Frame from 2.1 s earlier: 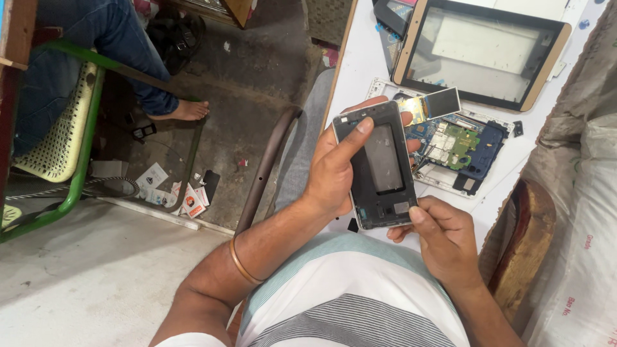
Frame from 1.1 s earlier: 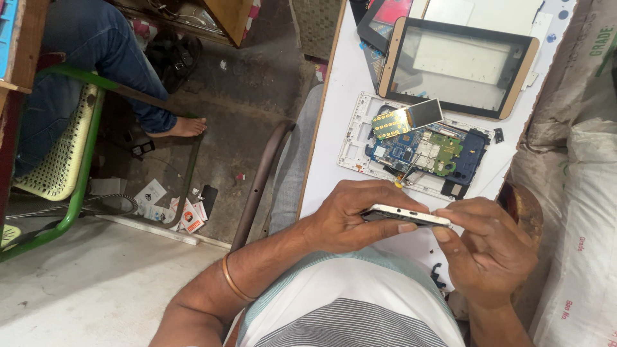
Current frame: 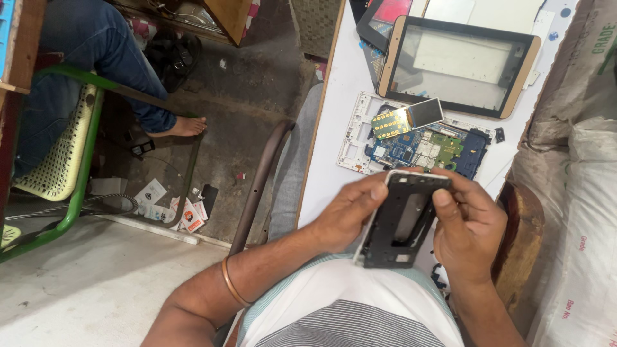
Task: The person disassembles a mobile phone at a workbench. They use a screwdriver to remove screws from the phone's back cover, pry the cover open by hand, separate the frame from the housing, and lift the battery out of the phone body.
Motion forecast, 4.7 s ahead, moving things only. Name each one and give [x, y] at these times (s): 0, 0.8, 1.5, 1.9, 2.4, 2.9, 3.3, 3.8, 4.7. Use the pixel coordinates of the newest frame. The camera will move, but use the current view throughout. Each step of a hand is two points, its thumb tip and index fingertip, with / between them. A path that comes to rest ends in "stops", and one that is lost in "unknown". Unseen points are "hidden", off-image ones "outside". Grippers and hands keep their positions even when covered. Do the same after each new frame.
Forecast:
white-rimmed phone housing: [400, 216] [374, 182] [374, 181] [376, 182] [376, 181] [377, 183] [382, 182] [379, 172] [415, 236]
black phone frame with circuit board: [403, 221] [381, 182] [427, 169] [430, 168] [404, 176] [384, 181] [385, 181] [382, 180] [413, 243]
left hand: [383, 187]/[416, 174] [340, 144]/[369, 118] [333, 134]/[376, 113] [337, 136]/[377, 115] [341, 138]/[372, 113] [341, 143]/[374, 116] [341, 141]/[381, 116] [384, 183]/[398, 144] [407, 255]/[418, 243]
right hand: [441, 195]/[439, 171] [373, 234]/[386, 203] [474, 201]/[434, 177] [479, 195]/[438, 175] [419, 223]/[421, 187] [366, 240]/[389, 195] [358, 249]/[377, 195] [365, 246]/[376, 214] [411, 250]/[422, 226]

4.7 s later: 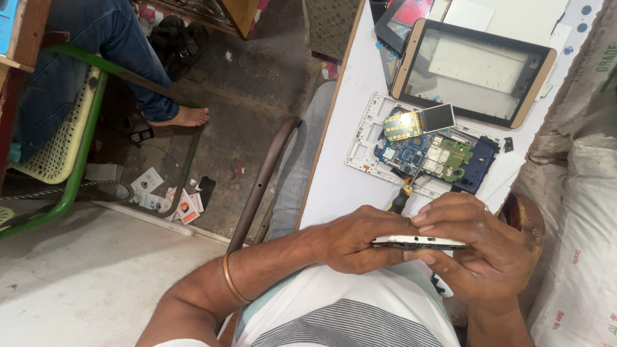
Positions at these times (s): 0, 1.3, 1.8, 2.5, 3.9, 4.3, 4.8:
white-rimmed phone housing: [419, 240] [409, 216] [393, 212] [387, 196] [389, 198] [386, 183] [396, 174]
black phone frame with circuit board: [416, 247] [406, 226] [422, 241] [415, 216] [421, 225] [423, 228] [428, 221]
left hand: [409, 258]/[421, 247] [408, 244]/[433, 196] [402, 219]/[429, 201] [404, 220]/[414, 173] [401, 217]/[410, 173] [389, 168]/[402, 153] [383, 157]/[380, 113]
right hand: [416, 253]/[428, 230] [410, 233]/[437, 228] [470, 221]/[477, 210] [500, 192]/[468, 172] [451, 200]/[463, 188] [453, 200]/[471, 182] [454, 206]/[479, 194]

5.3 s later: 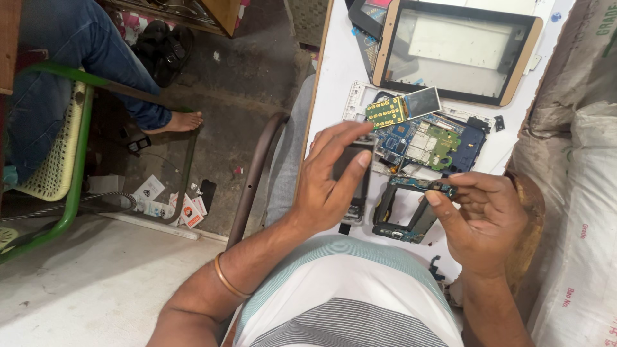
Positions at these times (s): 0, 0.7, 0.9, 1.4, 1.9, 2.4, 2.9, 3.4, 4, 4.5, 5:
white-rimmed phone housing: [352, 178] [315, 181] [315, 181] [315, 181] [315, 181] [315, 181] [315, 181] [315, 181] [315, 181] [323, 194] [328, 197]
black phone frame with circuit board: [412, 209] [405, 211] [403, 210] [405, 213] [399, 214] [394, 211] [394, 212] [393, 217] [396, 216] [424, 208] [420, 214]
left hand: [364, 158]/[367, 127] [311, 154]/[313, 137] [376, 207]/[380, 183] [383, 214]/[388, 198] [391, 190]/[393, 182] [382, 181]/[388, 166] [381, 183]/[389, 168] [376, 193]/[387, 175] [383, 191]/[389, 174] [307, 169]/[300, 158] [314, 169]/[307, 171]
right hand: [433, 196]/[460, 179] [425, 202]/[450, 183] [424, 207]/[447, 188] [427, 217]/[433, 200] [432, 194]/[429, 176] [417, 193]/[420, 166] [420, 191]/[422, 168] [419, 197]/[421, 180] [423, 195]/[418, 193] [442, 187]/[442, 183] [435, 191]/[435, 183]

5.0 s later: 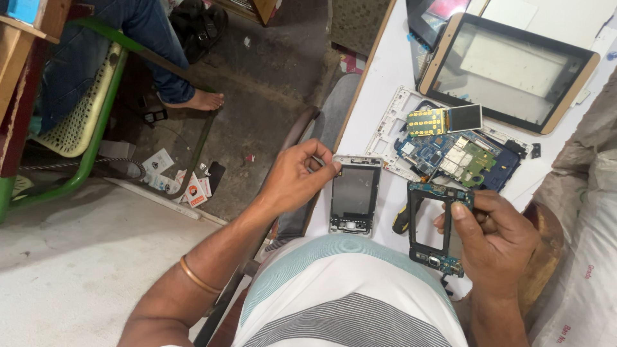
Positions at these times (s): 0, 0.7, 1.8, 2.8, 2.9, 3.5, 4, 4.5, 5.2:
white-rimmed phone housing: [354, 196] [388, 211] [409, 207] [416, 225] [415, 226] [415, 208] [388, 226] [391, 222] [427, 199]
black phone frame with circuit board: [439, 228] [430, 228] [427, 214] [433, 228] [433, 229] [425, 214] [386, 227] [388, 222] [425, 199]
left hand: [338, 167]/[330, 168] [369, 186]/[400, 176] [407, 260]/[417, 170] [416, 281]/[424, 192] [417, 282]/[424, 190] [409, 261]/[430, 174] [368, 172]/[419, 207] [368, 165]/[423, 214] [397, 248]/[402, 154]
right hand: [458, 208]/[458, 200] [453, 203]/[452, 194] [414, 228]/[434, 220] [417, 252]/[434, 239] [418, 255]/[433, 240] [404, 251]/[420, 218] [406, 210]/[403, 182] [418, 199]/[435, 168] [465, 204]/[505, 167]

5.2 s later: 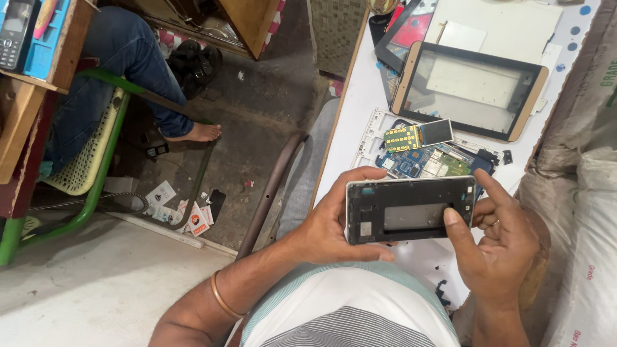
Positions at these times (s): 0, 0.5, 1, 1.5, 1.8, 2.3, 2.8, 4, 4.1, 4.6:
white-rimmed phone housing: [411, 210] [403, 206] [387, 206] [387, 219] [394, 219] [408, 224] [372, 203] [393, 196] [393, 195] [393, 186]
black phone frame with circuit board: [410, 210] [402, 205] [386, 205] [384, 220] [389, 224] [406, 230] [372, 203] [395, 196] [395, 195] [395, 186]
left hand: [386, 259]/[382, 169] [369, 206]/[378, 176] [345, 183]/[363, 184] [350, 191]/[366, 184] [353, 201]/[358, 186] [356, 219]/[355, 209] [359, 173]/[357, 167] [393, 191]/[399, 189] [391, 188]/[398, 187] [396, 215]/[395, 180]
right hand: [449, 213]/[482, 174] [434, 222]/[468, 182] [422, 235]/[461, 188] [413, 249]/[453, 228] [421, 249]/[445, 233] [460, 239]/[472, 229] [410, 234]/[405, 236] [421, 219]/[407, 228] [421, 220]/[404, 226] [414, 222]/[397, 223]

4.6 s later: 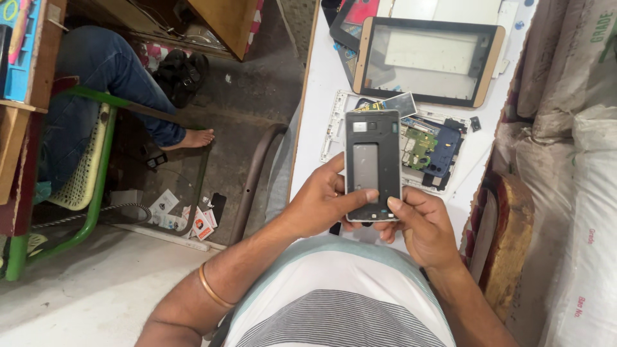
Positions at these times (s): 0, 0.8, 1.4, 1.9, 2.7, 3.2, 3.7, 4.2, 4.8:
white-rimmed phone housing: [371, 167] [377, 182] [382, 181] [406, 177] [404, 188] [404, 195] [400, 199] [399, 176] [398, 177]
black phone frame with circuit board: [373, 167] [379, 182] [384, 181] [406, 176] [404, 187] [404, 195] [400, 199] [398, 177] [397, 178]
left hand: [372, 195]/[371, 161] [374, 195]/[372, 155] [358, 147]/[361, 142] [356, 185]/[357, 156] [367, 184]/[363, 185] [376, 203]/[365, 200] [408, 197]/[397, 186] [394, 173]/[386, 169] [394, 177]/[388, 169]
right hand: [397, 201]/[381, 205] [395, 204]/[389, 210] [403, 193]/[402, 198] [449, 156]/[444, 151] [452, 154]/[440, 156] [445, 159]/[437, 150] [436, 164]/[432, 156] [422, 168]/[417, 166] [411, 173]/[406, 165]

